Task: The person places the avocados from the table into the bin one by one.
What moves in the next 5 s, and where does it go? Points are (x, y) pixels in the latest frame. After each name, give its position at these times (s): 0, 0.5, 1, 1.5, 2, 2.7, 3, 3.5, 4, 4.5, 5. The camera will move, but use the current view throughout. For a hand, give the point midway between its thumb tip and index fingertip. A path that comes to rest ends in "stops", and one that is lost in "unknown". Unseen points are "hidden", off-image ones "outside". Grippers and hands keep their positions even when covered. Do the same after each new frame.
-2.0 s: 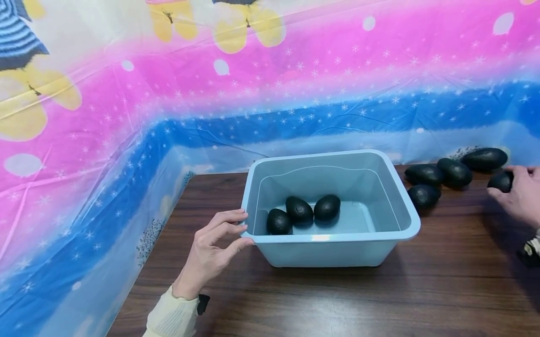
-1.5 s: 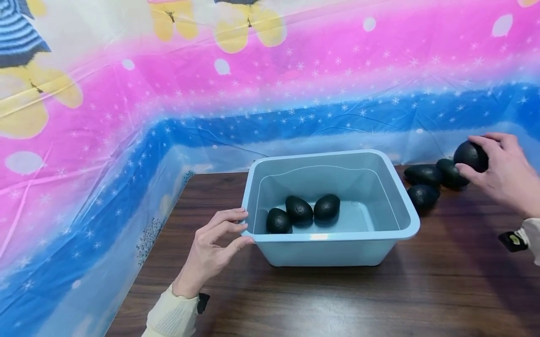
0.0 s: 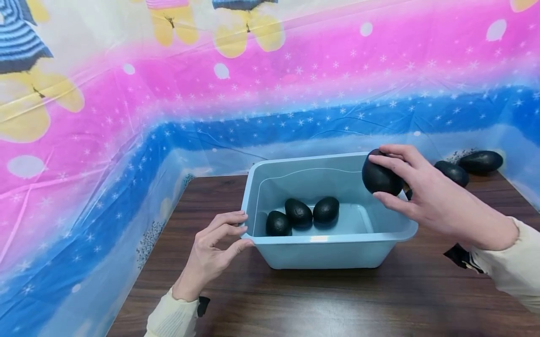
dark avocado: (382, 174) (364, 195) (353, 214) stops
dark avocado: (420, 198) (420, 198) (420, 198) (420, 198) (420, 198) (420, 198) (419, 198) (419, 198) (424, 183) (417, 156) (393, 162)
right hand: (364, 178) (353, 182) (376, 175) (405, 154) (408, 164) (401, 181) (398, 189) (400, 193) (404, 177) (397, 149) (374, 161)

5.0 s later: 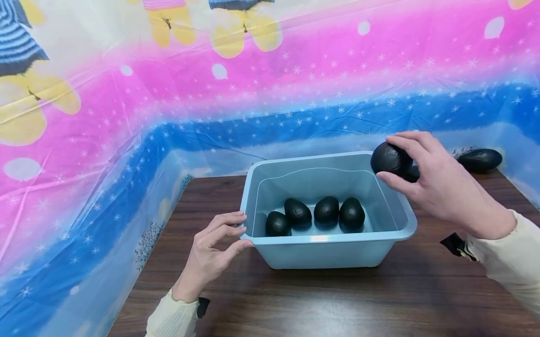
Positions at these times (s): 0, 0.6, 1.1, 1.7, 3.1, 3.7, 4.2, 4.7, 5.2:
dark avocado: (391, 161) (367, 182) (356, 192) (321, 232) stops
long dark avocado: (420, 175) (420, 175) (420, 175) (420, 175) (420, 175) (418, 177) (426, 174) (443, 142) (414, 153)
right hand: (373, 161) (350, 181) (340, 189) (351, 188) (416, 166) (406, 174) (412, 169) (437, 138) (409, 153)

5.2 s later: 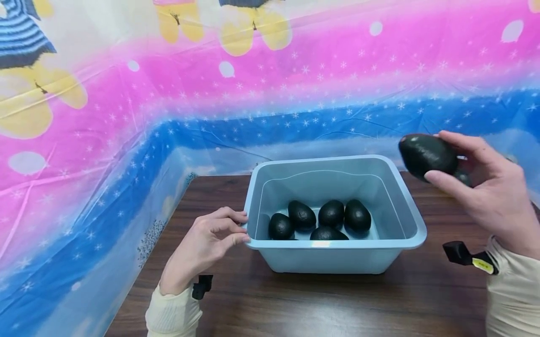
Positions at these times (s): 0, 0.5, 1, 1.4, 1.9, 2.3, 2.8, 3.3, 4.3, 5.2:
long dark avocado: (428, 157) (372, 186) (364, 198) (370, 236) stops
dark green avocado: (460, 178) (460, 178) (460, 178) (460, 178) (460, 178) (460, 178) (460, 178) (460, 178) (453, 180) (442, 139)
right hand: (421, 157) (365, 187) (359, 188) (378, 176) (396, 166) (421, 148) (455, 142) (447, 154) (437, 174) (428, 135)

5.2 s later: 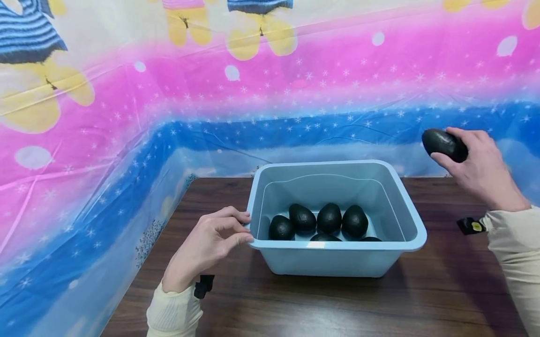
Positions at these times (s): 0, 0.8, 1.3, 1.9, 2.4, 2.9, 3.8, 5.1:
dark green avocado: (445, 145) (410, 148) (378, 172) (335, 230) stops
right hand: (427, 142) (395, 150) (366, 172) (370, 169) (391, 160) (433, 142) (473, 173) unknown

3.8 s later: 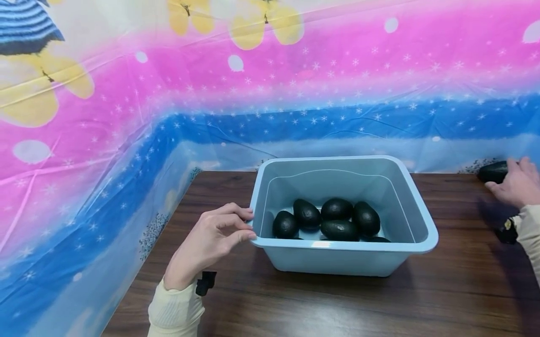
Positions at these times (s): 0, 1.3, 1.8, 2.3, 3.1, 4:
large elongated dark avocado: (497, 172) hidden (500, 180) (496, 184) (491, 142) (431, 128)

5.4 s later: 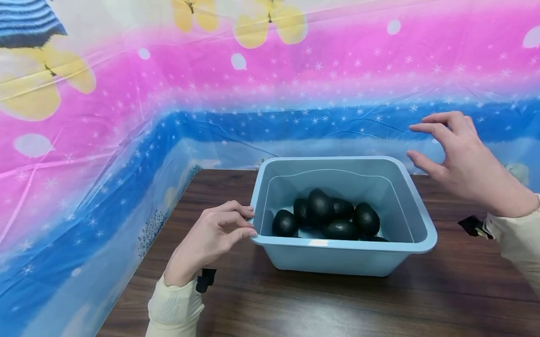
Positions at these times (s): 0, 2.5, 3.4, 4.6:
round dark avocado: hidden hidden (424, 145) (384, 154)

